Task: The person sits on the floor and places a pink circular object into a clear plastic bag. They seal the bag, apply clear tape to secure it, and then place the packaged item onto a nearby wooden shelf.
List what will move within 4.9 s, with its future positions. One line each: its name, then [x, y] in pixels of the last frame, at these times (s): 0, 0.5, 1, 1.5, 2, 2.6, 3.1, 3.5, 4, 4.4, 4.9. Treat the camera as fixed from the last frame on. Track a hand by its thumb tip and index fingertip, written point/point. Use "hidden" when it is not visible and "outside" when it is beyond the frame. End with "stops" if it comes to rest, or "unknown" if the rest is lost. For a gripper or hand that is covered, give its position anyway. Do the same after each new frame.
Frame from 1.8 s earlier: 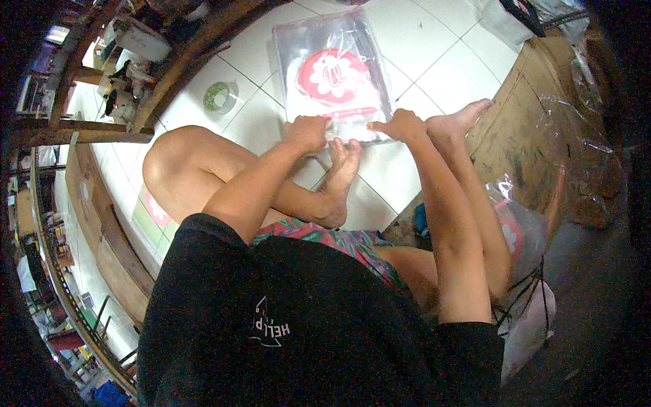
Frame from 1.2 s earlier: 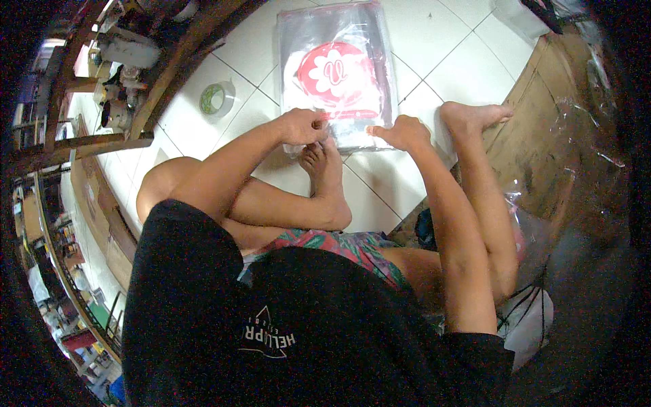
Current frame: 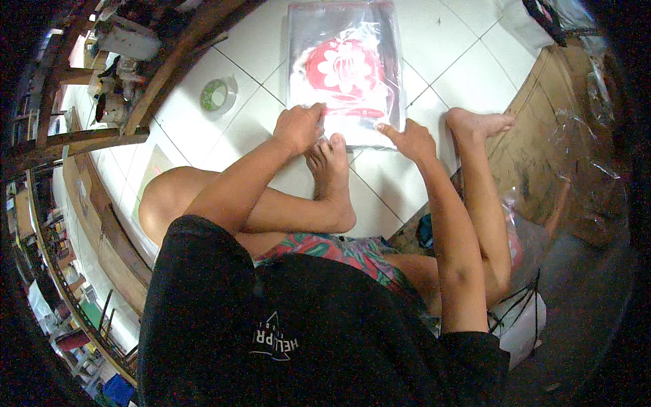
clear tape roll with green core: [218, 96] [218, 96] [218, 96] [218, 96] [215, 98] [262, 84] [307, 102] [335, 146] [278, 98] [237, 121] [263, 291]
left hand: [319, 129]/[317, 116] [313, 130]/[305, 109] [316, 129]/[310, 106] [231, 78]/[217, 70] [227, 83]/[226, 83] [282, 26]/[287, 17] [337, 84]/[327, 32] [358, 154]/[362, 72] [330, 109]/[324, 44] [312, 150]/[319, 62] [299, 310]/[355, 269]
right hand: [378, 129]/[405, 132] [379, 132]/[408, 104] [384, 127]/[411, 105] [405, 125]/[421, 108] [371, 128]/[377, 109] [297, 51]/[309, 34] [346, 49]/[360, 42] [405, 31]/[415, 34] [458, 58]/[477, 52] [596, 190]/[602, 179] unknown

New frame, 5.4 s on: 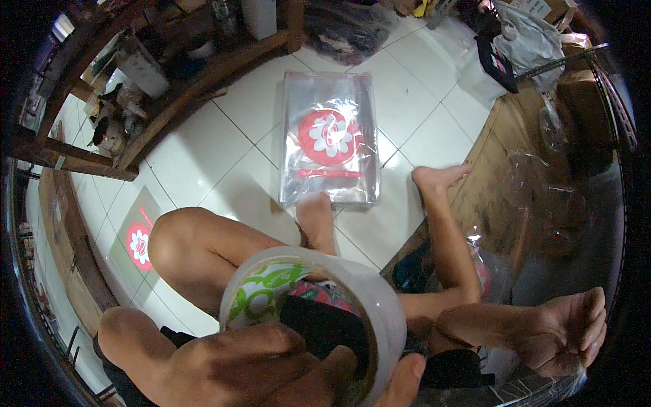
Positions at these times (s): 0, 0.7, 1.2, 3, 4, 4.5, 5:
clear tape roll with green core: [313, 326] [179, 140] [212, 169] stops
strip of clear tape: hidden [532, 377] [501, 342] [503, 352] [355, 184] [340, 185] [341, 187]
left hand: [382, 374]/[379, 334] [191, 131]/[195, 117] [210, 168]/[211, 163] [287, 220]/[287, 195] [311, 178]/[312, 183] [303, 182]/[304, 186] [306, 183]/[305, 185]
right hand: [580, 359]/[577, 363] [566, 334]/[574, 325] [539, 292]/[543, 280] [532, 309]/[544, 290] [394, 180]/[395, 179] [376, 181]/[377, 182] [376, 180]/[377, 181]

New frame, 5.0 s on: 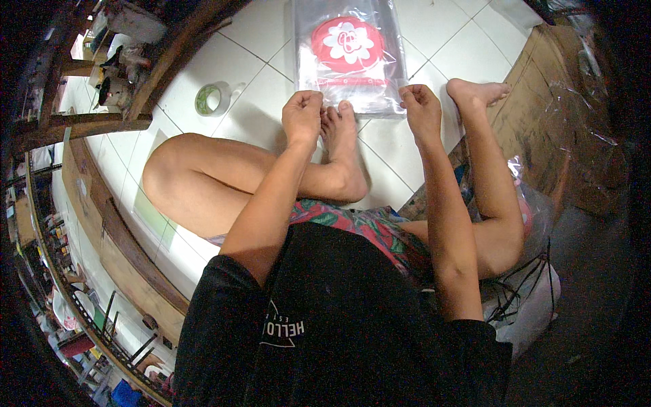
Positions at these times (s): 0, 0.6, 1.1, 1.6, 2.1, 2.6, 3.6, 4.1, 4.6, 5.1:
left hand: [320, 94]/[320, 97] [318, 99]/[313, 104] [319, 100]/[313, 104] [322, 100]/[313, 102] [319, 99]/[312, 101] [315, 101]/[304, 99] [320, 99]/[312, 95] [360, 109]/[353, 72] [338, 101]/[330, 69] [336, 101]/[329, 71]
right hand: [402, 90]/[404, 92] [390, 96]/[396, 100] [389, 97]/[396, 99] [388, 98]/[396, 100] [387, 99]/[396, 98] [394, 100]/[404, 93] [374, 127]/[377, 88] [380, 126]/[380, 91] [349, 80]/[359, 50] [354, 92]/[367, 63]

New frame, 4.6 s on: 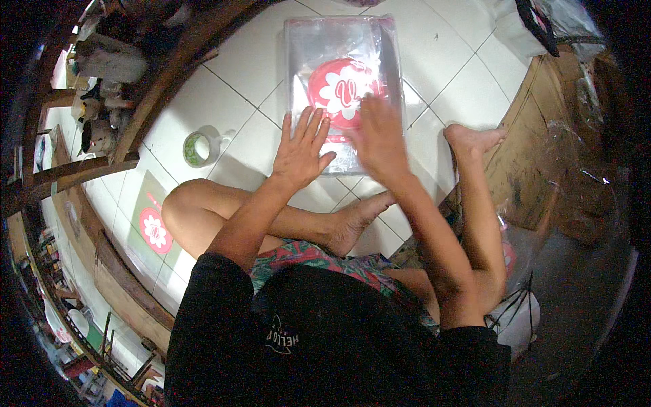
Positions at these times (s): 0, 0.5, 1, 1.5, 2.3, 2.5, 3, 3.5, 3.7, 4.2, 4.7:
clear plastic package with pink flower logo: [342, 92] [342, 92] [342, 92] [348, 98] [364, 67] [378, 55] [366, 80] [361, 98] [367, 58] [361, 106] [354, 104]
left hand: [332, 154]/[325, 119] [331, 157]/[324, 122] [322, 83]/[308, 53] [303, 72]/[286, 79] [305, 63]/[281, 46] [301, 93]/[274, 50] [303, 121]/[283, 86] [300, 133]/[288, 102] [303, 83]/[297, 70] [335, 86]/[322, 60] [338, 94]/[331, 79]
right hand: [346, 137]/[358, 102] [349, 146]/[364, 113] [346, 87]/[366, 57] [390, 77]/[403, 85] [437, 77]/[431, 71] [493, 105]/[474, 69] [498, 129]/[475, 73] [474, 109]/[448, 65] [456, 82]/[438, 61] [407, 118]/[410, 127] [396, 129]/[428, 122]

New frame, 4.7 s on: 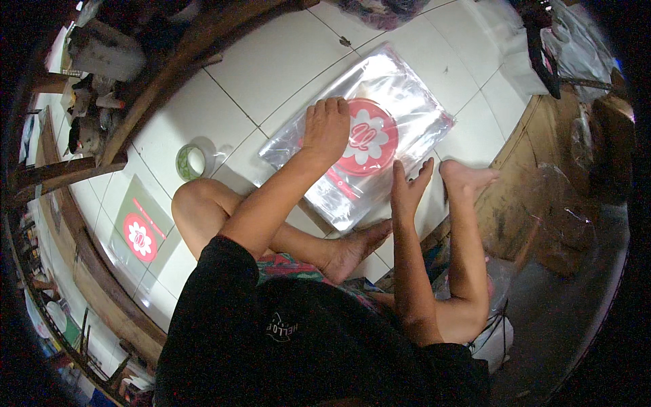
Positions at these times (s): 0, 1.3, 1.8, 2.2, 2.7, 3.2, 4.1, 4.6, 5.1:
clear tape roll with green core: [195, 161] [188, 162] [194, 160] [183, 146] [183, 157] [203, 221] [265, 276] [252, 256] [281, 246]
left hand: [345, 120]/[340, 103] [188, 169]/[179, 150] [197, 185]/[197, 166] [183, 169]/[183, 157] [183, 183]/[182, 169] [212, 238]/[190, 223] [287, 317]/[304, 276] [275, 293]/[285, 243] [288, 253]/[292, 196]
right hand: [398, 163]/[428, 158] [342, 121]/[351, 92] [320, 146]/[318, 128] [231, 152]/[227, 113] [227, 160]/[222, 135] [256, 181]/[259, 170] [416, 369]/[436, 368] [450, 338]/[465, 327] [476, 117]/[475, 111]

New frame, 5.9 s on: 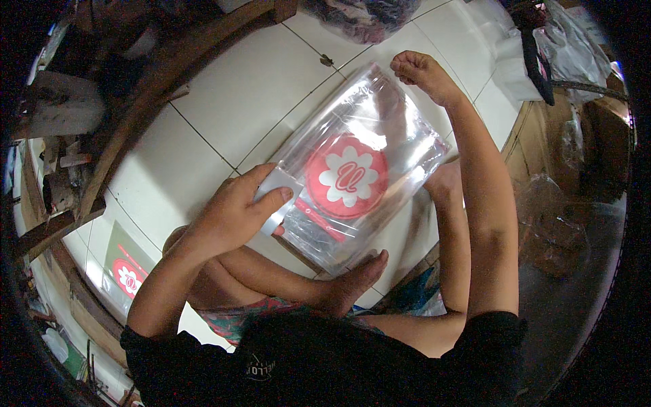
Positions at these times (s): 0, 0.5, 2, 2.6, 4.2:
clear tape roll with green core: [277, 199] [286, 193] [287, 193] [293, 190] [250, 236]
left hand: [288, 191]/[282, 181] [300, 175]/[293, 183] [296, 177]/[285, 181] [302, 188]/[288, 187] [255, 226]/[256, 223]
right hand: [393, 62]/[394, 68] [387, 61]/[389, 68] [371, 65]/[386, 46] [329, 88]/[344, 56] [332, 92]/[347, 57]

